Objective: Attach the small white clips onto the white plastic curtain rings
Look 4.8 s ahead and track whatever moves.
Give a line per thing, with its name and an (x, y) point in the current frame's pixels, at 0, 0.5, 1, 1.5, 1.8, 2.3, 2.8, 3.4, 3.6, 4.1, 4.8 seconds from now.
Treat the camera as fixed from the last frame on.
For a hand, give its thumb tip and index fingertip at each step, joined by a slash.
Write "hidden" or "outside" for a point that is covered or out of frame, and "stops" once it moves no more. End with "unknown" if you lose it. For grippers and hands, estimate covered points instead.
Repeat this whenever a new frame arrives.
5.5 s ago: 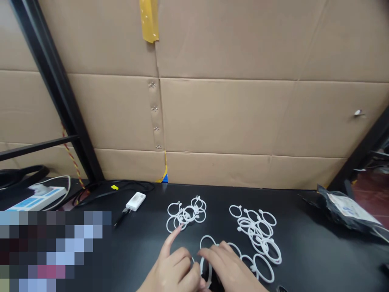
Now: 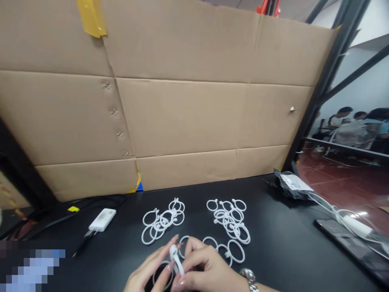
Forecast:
white plastic curtain ring: (176, 261) (171, 270) (171, 265) (173, 268) (173, 272) (170, 264) (172, 268) (173, 268) (173, 270) (173, 276) (174, 273)
right hand: outside/(170, 285) outside (174, 270)/(177, 288) (178, 261)/(180, 289) (175, 266)/outside (176, 260)/(174, 285) (178, 260)/(185, 281) (178, 259)/(186, 276) (176, 262)/(185, 280) (174, 267)/(187, 289) (177, 259)/(185, 287)

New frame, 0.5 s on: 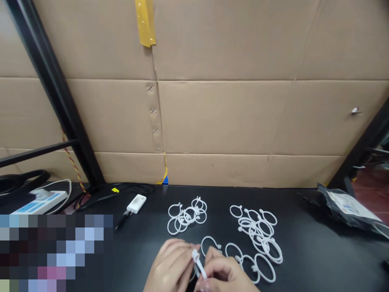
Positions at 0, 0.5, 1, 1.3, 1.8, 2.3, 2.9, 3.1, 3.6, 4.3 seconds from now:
left hand: (193, 258)/(203, 255) (193, 258)/(203, 247) (196, 260)/(210, 241) (198, 263)/(208, 249) (201, 263)/(205, 256) (195, 261)/(205, 264) (195, 262)/(209, 259) (196, 262)/(209, 250) (198, 262)/(209, 252) (197, 263)/(209, 262)
right hand: (201, 290)/(195, 289) (203, 267)/(203, 286) (206, 259)/(207, 288) (204, 264)/outside (204, 258)/(201, 282) (206, 259)/(211, 282) (206, 257)/(212, 277) (204, 259)/(212, 281) (203, 265)/(214, 290) (205, 257)/(210, 288)

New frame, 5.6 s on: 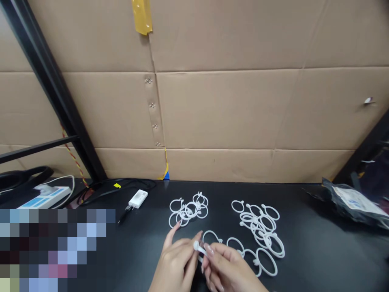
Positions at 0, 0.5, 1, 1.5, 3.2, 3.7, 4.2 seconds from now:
white plastic curtain ring: (201, 251) (203, 262) (201, 263) (214, 238) (203, 260) (204, 249) (200, 256)
left hand: (194, 251)/(208, 251) (197, 257)/(210, 264) (196, 256)/(211, 248) (199, 253)/(206, 229) unknown
right hand: (207, 245)/(205, 267) (208, 250)/(218, 278) (204, 253)/(215, 284) (218, 227)/(220, 253) (210, 279)/(209, 276) (208, 265)/(212, 265) (205, 264)/(208, 278)

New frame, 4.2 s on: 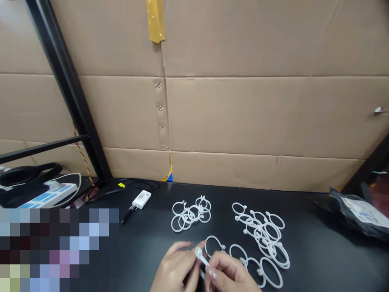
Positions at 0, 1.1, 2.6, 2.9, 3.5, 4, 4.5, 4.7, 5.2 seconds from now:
white plastic curtain ring: (203, 261) (206, 261) (207, 263) (207, 265) (207, 267) (210, 264) (245, 228) hidden hidden
white plastic curtain ring: (177, 223) (177, 223) (177, 223) (177, 223) (177, 223) (177, 223) (178, 235) (179, 240) (179, 255)
left hand: (200, 259)/(211, 250) (198, 256)/(209, 249) (198, 258)/(211, 238) (198, 259)/(212, 245) (204, 262)/(216, 266) (203, 262)/(216, 249) (191, 232)/(189, 204) (191, 230)/(193, 206) (176, 222)/(179, 200)
right hand: (208, 270)/(211, 285) (212, 258)/outside (215, 246)/(223, 287) (213, 248)/(226, 289) (212, 253)/(226, 291) (215, 241)/(223, 280) (239, 223)/(239, 226) (229, 232)/(232, 240) (224, 236)/(226, 245)

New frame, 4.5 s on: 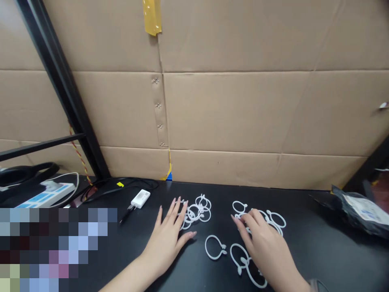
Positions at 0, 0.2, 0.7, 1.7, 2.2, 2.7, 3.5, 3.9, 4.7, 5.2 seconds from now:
white plastic curtain ring: (246, 228) hidden hidden (247, 244) stops
white plastic curtain ring: hidden hidden (183, 221) (209, 250) (209, 258) (205, 262) (206, 265) (205, 262) (206, 266) (207, 268)
white plastic curtain ring: (178, 237) (179, 242) (180, 256) hidden hidden hidden hidden hidden hidden hidden
left hand: (191, 232)/(188, 204) (191, 230)/(193, 206) (175, 222)/(178, 200) (196, 251)/(199, 223) (198, 258)/(206, 233) (199, 261)/(210, 263) (196, 261)/(209, 259) (196, 261)/(210, 243) (198, 262)/(210, 266) (199, 261)/(206, 273)
right hand: (240, 223)/(239, 226) (229, 231)/(233, 239) (225, 236)/(226, 244) (211, 259)/(211, 268) (210, 278)/(211, 281) unknown

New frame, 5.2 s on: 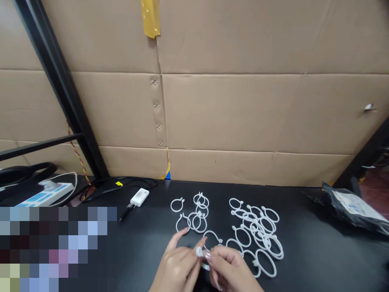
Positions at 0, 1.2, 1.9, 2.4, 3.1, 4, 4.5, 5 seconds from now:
white plastic curtain ring: (204, 259) (205, 259) (210, 240) (204, 257) (208, 269) hidden hidden (212, 272)
left hand: (196, 253)/(203, 264) (198, 253)/(208, 254) (201, 249)/(209, 234) (202, 247)/(212, 244) (202, 261)/(216, 246) (211, 277)/(224, 260) (207, 274)/(220, 255) (201, 264)/(208, 233)
right hand: (207, 249)/(218, 274) (207, 250)/(219, 278) (215, 234)/(219, 260) (205, 258)/(205, 279) (201, 286)/(195, 253) outside unknown

